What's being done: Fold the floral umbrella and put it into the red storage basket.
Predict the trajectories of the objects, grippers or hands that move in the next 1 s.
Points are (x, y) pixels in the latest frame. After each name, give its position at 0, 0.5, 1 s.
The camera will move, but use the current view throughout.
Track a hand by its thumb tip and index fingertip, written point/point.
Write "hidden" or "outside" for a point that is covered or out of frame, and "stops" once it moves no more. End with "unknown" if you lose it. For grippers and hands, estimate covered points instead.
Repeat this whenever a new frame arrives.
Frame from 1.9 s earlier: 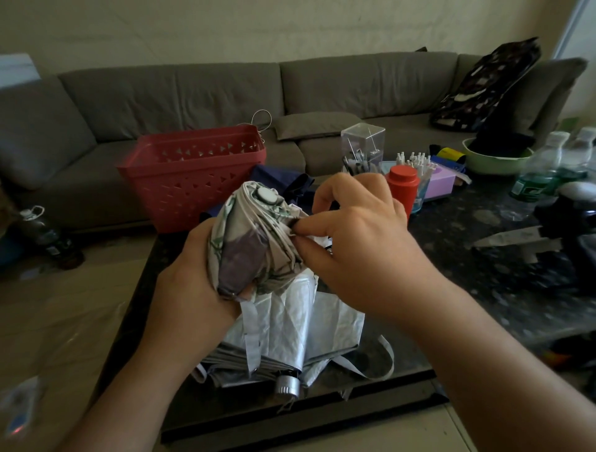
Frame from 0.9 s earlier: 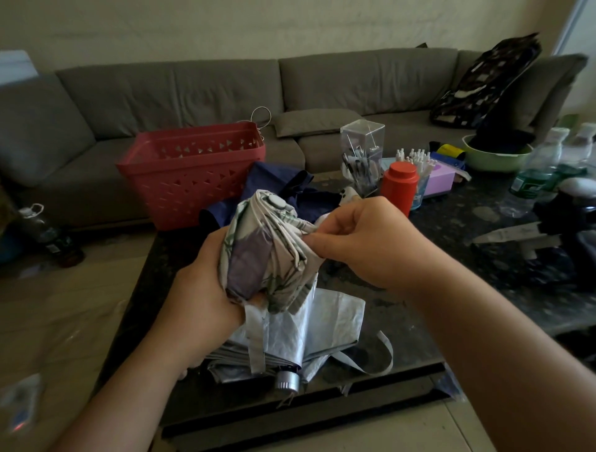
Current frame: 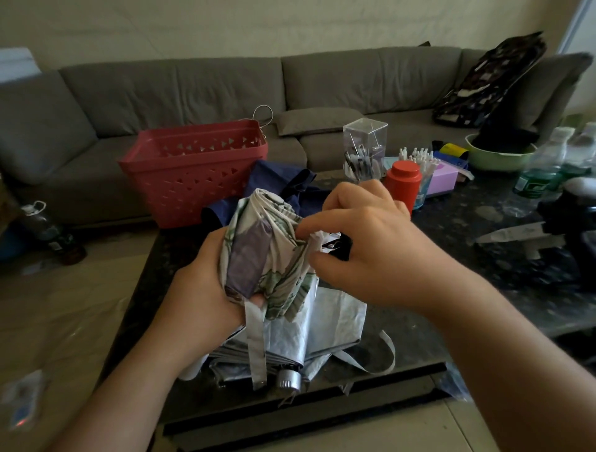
floral folding umbrella: (266, 253) (273, 264) (279, 264)
left hand: (266, 299)/(249, 226) (265, 309)/(259, 236) (261, 309)/(265, 241)
right hand: (308, 249)/(291, 233) (309, 277)/(303, 267) (313, 262)/(311, 256)

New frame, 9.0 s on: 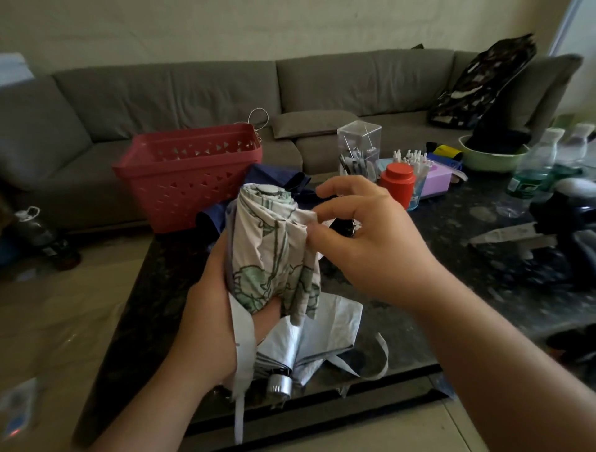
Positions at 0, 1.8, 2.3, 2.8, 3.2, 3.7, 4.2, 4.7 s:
floral folding umbrella: (270, 252) (300, 289) (315, 314) (318, 299) (323, 299) (325, 297) (326, 299) (341, 291)
right hand: (303, 225)/(301, 233) (274, 237)/(301, 172) (283, 231)/(302, 231) (322, 213)/(328, 210) (337, 214)/(338, 207) (340, 213)/(342, 205) (336, 215)/(332, 202) (357, 209)/(351, 187)

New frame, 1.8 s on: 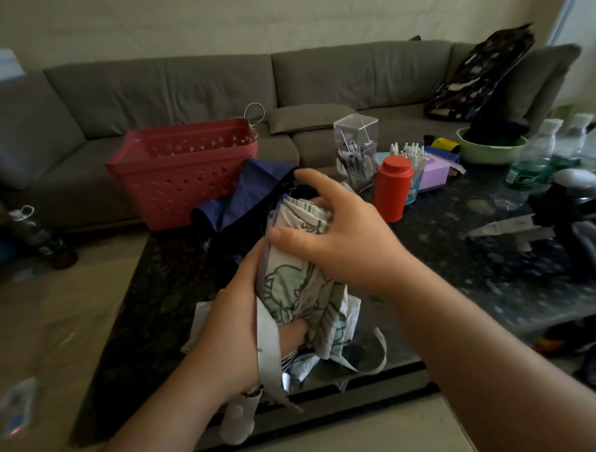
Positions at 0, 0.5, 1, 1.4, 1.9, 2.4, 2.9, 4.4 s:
floral folding umbrella: (296, 284) (312, 309) (314, 295) (319, 295) (322, 292) (322, 295) (337, 286) (316, 280)
right hand: (268, 233)/(296, 165) (278, 226)/(298, 226) (317, 207)/(324, 204) (333, 207)/(333, 201) (336, 206)/(338, 198) (331, 209)/(327, 195) (352, 202)/(346, 179) (335, 202)/(331, 178)

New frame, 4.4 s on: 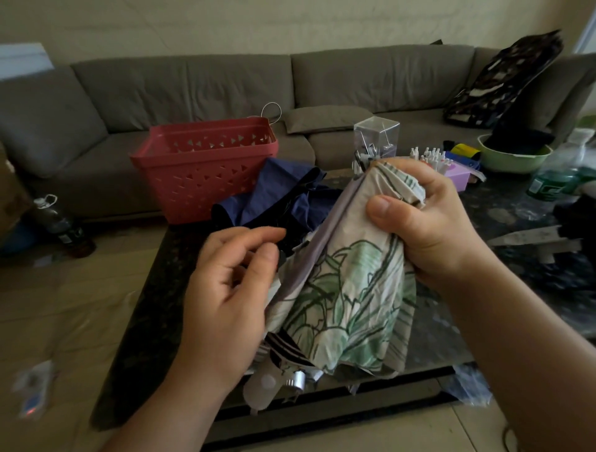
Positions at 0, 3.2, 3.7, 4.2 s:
floral folding umbrella: (345, 280) (279, 255) (301, 229) (314, 208)
right hand: (369, 203)/(364, 180) (270, 273)/(293, 230) (324, 242)/(331, 209) (317, 242)/(338, 185)

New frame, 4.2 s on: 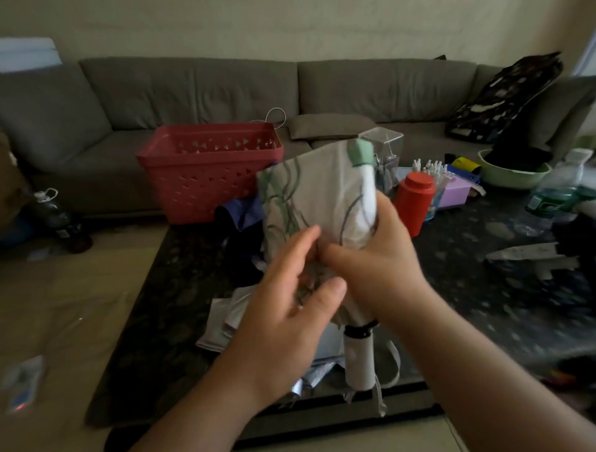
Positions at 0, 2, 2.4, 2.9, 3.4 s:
floral folding umbrella: (321, 214) (305, 289) (309, 305) (288, 294) (283, 251)
left hand: (340, 284)/(325, 227) (287, 317)/(300, 267) (303, 299)/(305, 265) (292, 281)/(290, 243) (292, 262)/(273, 231)
right hand: (322, 249)/(345, 193) (315, 334)/(270, 199) (329, 328)/(325, 283) (325, 306)/(326, 278) (313, 250)/(352, 153)

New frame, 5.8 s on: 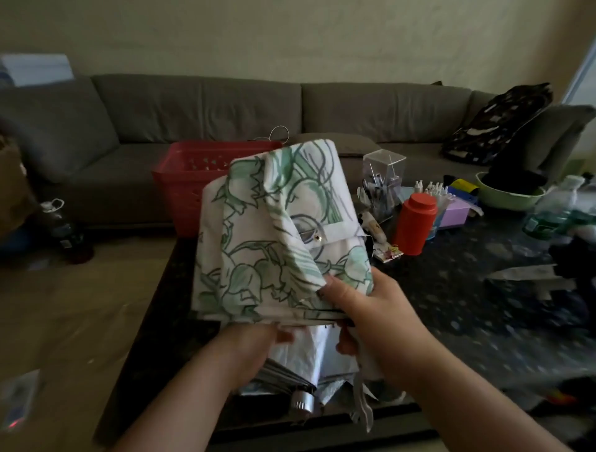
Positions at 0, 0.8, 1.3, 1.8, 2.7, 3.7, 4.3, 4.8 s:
floral folding umbrella: (284, 242) (324, 261) (350, 251) (343, 252) (330, 274) (319, 343) (316, 342) (299, 320)
left hand: (268, 323)/(290, 332) (315, 287)/(315, 263) (266, 268)/(257, 262) (338, 278)/(358, 257) (289, 292)/(291, 257) (300, 296)/(297, 293) (293, 296)/(292, 294) (273, 286)/(270, 277)
right hand: (317, 278)/(321, 280) (352, 295)/(356, 279) (390, 269)/(376, 278) (362, 307)/(355, 291) (371, 377)/(357, 375) (378, 362)/(362, 328) (376, 355)/(362, 346) (363, 305)/(367, 314)

